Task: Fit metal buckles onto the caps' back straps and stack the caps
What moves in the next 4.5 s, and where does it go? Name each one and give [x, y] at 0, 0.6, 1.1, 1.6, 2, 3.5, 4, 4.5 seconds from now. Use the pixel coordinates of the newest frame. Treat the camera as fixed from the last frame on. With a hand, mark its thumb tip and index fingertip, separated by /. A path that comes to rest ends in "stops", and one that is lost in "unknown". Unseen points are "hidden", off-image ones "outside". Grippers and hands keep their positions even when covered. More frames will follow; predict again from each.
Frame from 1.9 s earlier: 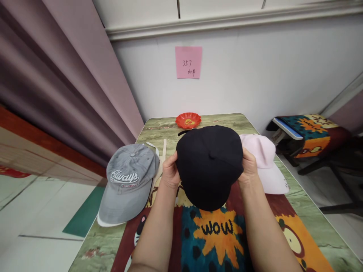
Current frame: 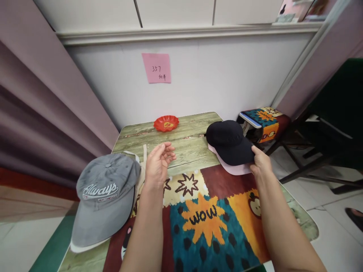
black baseball cap: [230, 142] [226, 145] [219, 144] stops
gray "Always" baseball cap: [105, 196] [105, 196] [105, 196] [111, 193] [113, 191] [172, 141] [179, 164] [181, 164]
left hand: [167, 145]/[169, 145] [163, 144]/[166, 144] [154, 148]/[152, 147] [116, 169]/[105, 170] [110, 172]/[105, 172] unknown
right hand: [250, 146]/[250, 146] [229, 154]/[246, 147] [221, 149]/[237, 139] [182, 144]/[184, 139] [185, 142]/[187, 138] [186, 137]/[186, 129] [187, 155]/[187, 157] [182, 148]/[186, 152]

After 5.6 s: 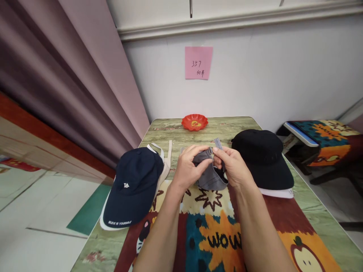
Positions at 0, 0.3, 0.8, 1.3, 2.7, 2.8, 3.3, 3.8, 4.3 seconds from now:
left hand: [209, 159]/[210, 150] [207, 155]/[208, 149] [203, 155]/[205, 149] [206, 152]/[203, 146] [210, 157]/[205, 151] [210, 158]/[206, 152] [209, 158]/[201, 154] [205, 153]/[200, 157] [199, 150]/[196, 152]
right hand: [211, 147]/[217, 159] [207, 149]/[211, 160] [209, 145]/[207, 154] [211, 147]/[209, 152] [209, 152]/[211, 162] [209, 153]/[211, 162] [207, 151]/[208, 156] [201, 159]/[200, 153] [200, 160]/[199, 153]

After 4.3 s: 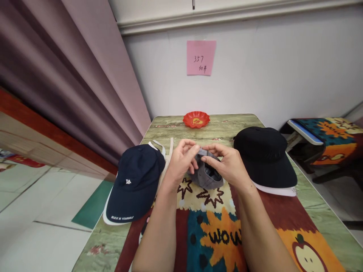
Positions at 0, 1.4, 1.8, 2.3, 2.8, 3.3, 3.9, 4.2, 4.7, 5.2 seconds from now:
left hand: [201, 147]/[198, 149] [200, 153]/[196, 152] [203, 150]/[199, 152] [207, 154]/[203, 150] [212, 159]/[209, 153] [214, 155]/[210, 147] [214, 155]/[211, 150] [214, 156]/[211, 150] stops
right hand: [201, 157]/[201, 150] [213, 151]/[210, 152] [205, 156]/[199, 152] [208, 148]/[209, 155] [212, 145]/[213, 153] [218, 142]/[215, 149] [214, 145]/[216, 150] [213, 149]/[218, 154] [215, 152]/[217, 155] [215, 155]/[219, 157]

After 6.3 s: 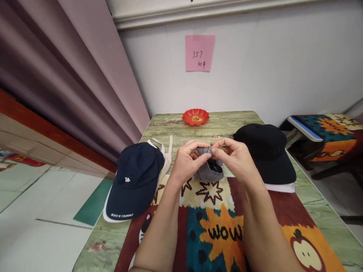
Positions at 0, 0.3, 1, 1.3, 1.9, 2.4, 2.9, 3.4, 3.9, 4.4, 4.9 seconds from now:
left hand: [212, 155]/[210, 149] [212, 156]/[211, 150] [206, 153]/[204, 146] [208, 154]/[207, 148] [209, 151]/[204, 149] [202, 146]/[200, 150] [200, 144]/[197, 149] [203, 146]/[201, 151] stops
right hand: [211, 152]/[213, 150] [211, 151]/[213, 152] [204, 158]/[205, 141] [206, 155]/[201, 144] [208, 152]/[201, 145] [205, 154]/[200, 143] [206, 151]/[205, 150] [206, 150]/[207, 151] [207, 147]/[208, 150] [202, 155]/[201, 145] [206, 151]/[200, 146]

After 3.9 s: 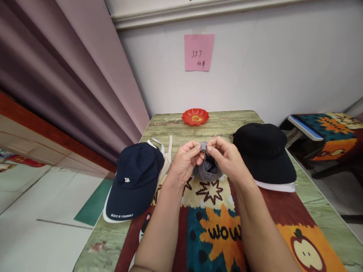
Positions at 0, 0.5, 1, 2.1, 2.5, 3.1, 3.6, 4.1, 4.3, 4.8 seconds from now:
left hand: [205, 146]/[202, 150] [204, 144]/[200, 150] [204, 145]/[200, 150] [203, 147]/[199, 155] [202, 151]/[197, 154] [206, 155]/[198, 149] [203, 151]/[199, 153] stops
right hand: [207, 147]/[207, 150] [201, 155]/[200, 145] [205, 150]/[200, 146] [208, 150]/[203, 142] [207, 152]/[204, 146] [205, 154]/[204, 151] [206, 152]/[206, 151] [204, 157]/[203, 150] [204, 157]/[203, 151] [205, 154]/[202, 150]

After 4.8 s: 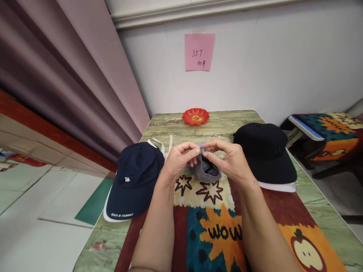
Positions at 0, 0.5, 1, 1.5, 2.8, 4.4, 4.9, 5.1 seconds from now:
left hand: [202, 150]/[200, 154] [205, 148]/[202, 154] [203, 147]/[200, 151] [202, 147]/[198, 152] [204, 150]/[203, 155] [183, 137]/[183, 136] [173, 134]/[192, 136] [181, 146]/[195, 146]
right hand: [206, 153]/[203, 149] [209, 155]/[207, 150] [207, 152]/[205, 151] [211, 151]/[211, 154] [208, 150]/[210, 156] [224, 158]/[222, 161] unknown

